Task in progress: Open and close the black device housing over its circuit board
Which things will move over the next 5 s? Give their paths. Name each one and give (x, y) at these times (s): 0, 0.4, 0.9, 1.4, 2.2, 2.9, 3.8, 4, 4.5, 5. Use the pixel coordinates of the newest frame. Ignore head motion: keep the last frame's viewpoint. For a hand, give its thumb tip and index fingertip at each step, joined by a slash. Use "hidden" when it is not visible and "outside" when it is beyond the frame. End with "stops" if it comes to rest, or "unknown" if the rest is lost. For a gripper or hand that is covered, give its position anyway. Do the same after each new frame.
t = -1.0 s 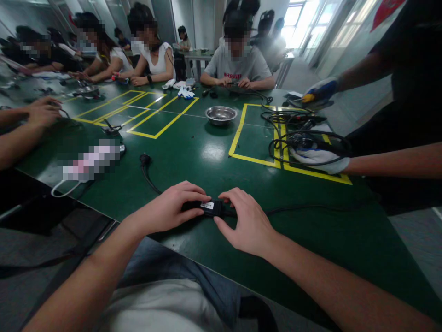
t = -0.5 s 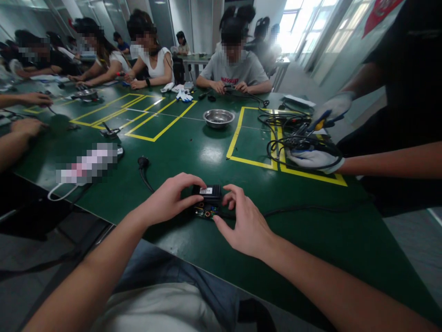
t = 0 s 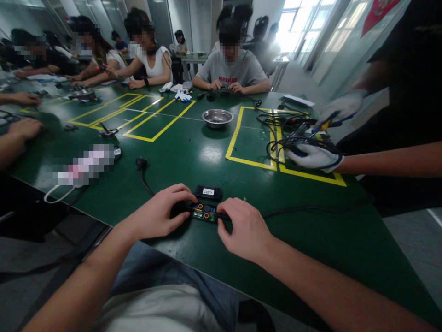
left hand: (190, 211)/(199, 205) (187, 207)/(198, 207) (187, 208)/(193, 211) (187, 208)/(193, 210) (205, 196)/(213, 188) (200, 201)/(203, 191) (192, 208)/(197, 209) (191, 209)/(193, 210) (192, 209)/(193, 211) (197, 201)/(202, 204)
right hand: (222, 219)/(218, 217) (223, 216)/(218, 216) (223, 215)/(220, 217) (223, 216)/(220, 218) (224, 216)/(220, 206) (218, 218)/(219, 193) (222, 215)/(221, 217) (224, 214)/(222, 219) (223, 215)/(221, 219) (223, 214)/(224, 222)

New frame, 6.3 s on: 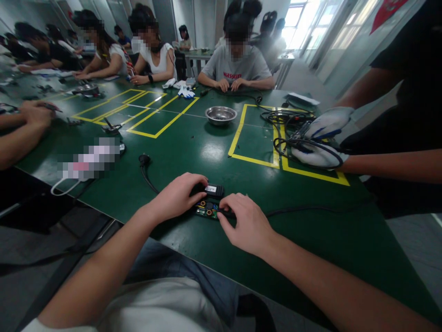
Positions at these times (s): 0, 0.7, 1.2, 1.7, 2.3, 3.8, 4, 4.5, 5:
left hand: (204, 193)/(207, 190) (194, 204)/(196, 206) (195, 204)/(196, 207) (194, 203)/(195, 206) (196, 204)/(195, 208) (206, 194)/(207, 189) (205, 196)/(205, 196) (197, 205)/(194, 207) (197, 206)/(194, 211)

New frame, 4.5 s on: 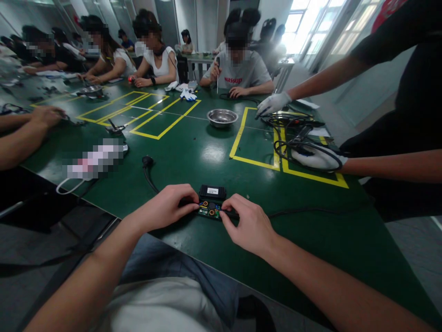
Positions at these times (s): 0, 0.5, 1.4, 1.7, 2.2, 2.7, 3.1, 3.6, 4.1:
black housing cover with white label: (213, 192) (213, 192) (211, 191) (207, 205) (207, 186) (211, 190) (211, 190) (211, 190) (214, 194)
left hand: (199, 205)/(196, 207) (199, 206)/(196, 210) (211, 194)/(217, 188) (206, 210)/(213, 200) (205, 192)/(206, 186) (196, 206)/(194, 207) (198, 208)/(197, 209) (206, 209)/(202, 212) (215, 204)/(222, 198)
right hand: (224, 212)/(222, 213) (224, 211)/(225, 217) (221, 210)/(222, 216) (221, 218)/(224, 203) (222, 215)/(223, 202) (223, 212)/(221, 213) (224, 212)/(222, 216) stops

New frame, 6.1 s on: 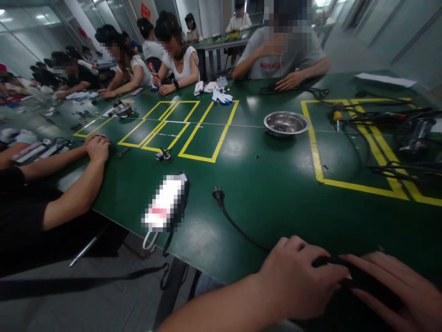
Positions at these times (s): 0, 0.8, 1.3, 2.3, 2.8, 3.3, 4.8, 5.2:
black housing cover with white label: (342, 275) (314, 235) (312, 235) (310, 231) (321, 251) (311, 234) (308, 230) (326, 262)
left hand: (339, 282)/(343, 271) (302, 245)/(306, 243) (309, 262)/(308, 257) (309, 243)/(307, 229) (317, 259)/(321, 245) (305, 258)/(301, 255) (305, 235)/(303, 223) (329, 272)/(332, 259)
right hand: (349, 280)/(337, 262) (347, 269)/(341, 273) (354, 268)/(346, 269) (349, 273)/(346, 251) (331, 268)/(333, 249) (333, 262)/(332, 261) (346, 264)/(342, 257) (332, 266)/(329, 255)

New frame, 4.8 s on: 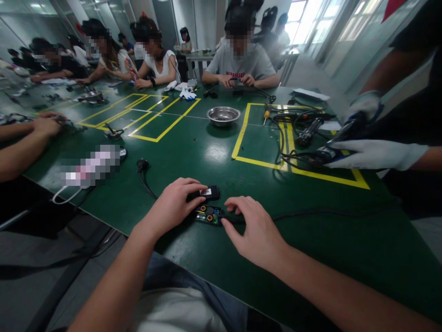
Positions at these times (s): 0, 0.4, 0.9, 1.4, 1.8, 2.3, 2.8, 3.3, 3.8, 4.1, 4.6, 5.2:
black housing cover with white label: (207, 193) (208, 214) (209, 195) (207, 197) (207, 197) (209, 193) (210, 215) (210, 197) stops
left hand: (205, 197)/(210, 191) (205, 219)/(214, 212) (203, 198)/(206, 195) (194, 211)/(194, 213) (194, 212)/(194, 216) (205, 198)/(211, 190) (203, 222)/(212, 211) (199, 201)/(202, 198) (193, 208)/(196, 211) (193, 209)/(196, 211) (192, 213)/(191, 218) (194, 212)/(194, 218)
right hand: (227, 218)/(223, 211) (220, 222)/(218, 213) (223, 220)/(221, 217) (224, 218)/(221, 219) (223, 218)/(222, 221) (228, 218)/(224, 204) (222, 222)/(219, 214) (226, 218)/(223, 221) stops

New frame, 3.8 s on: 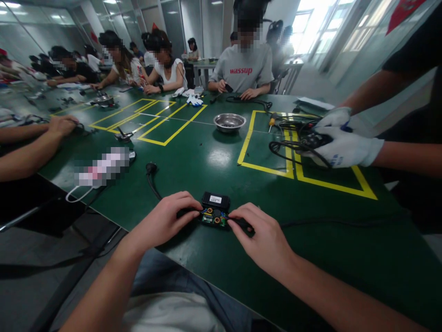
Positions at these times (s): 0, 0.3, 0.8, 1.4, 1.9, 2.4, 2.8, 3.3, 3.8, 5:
black housing cover with white label: (215, 200) (215, 200) (215, 200) (215, 200) (215, 200) (216, 197) (219, 218) (217, 198) stops
left hand: (199, 211)/(203, 214) (200, 212)/(202, 215) (199, 216)/(197, 221) (200, 215)/(200, 221) (200, 215)/(199, 221) (214, 202)/(224, 197) (216, 225)/(228, 219) (213, 203)/(215, 199) (201, 217)/(203, 220) (212, 204)/(218, 199)
right hand: (232, 219)/(227, 221) (233, 220)/(228, 222) (232, 218)/(228, 225) (233, 218)/(228, 224) (233, 219)/(229, 224) (236, 223)/(230, 223) (231, 230)/(226, 210) (230, 225)/(230, 204) (229, 222)/(228, 224) (231, 221)/(233, 229)

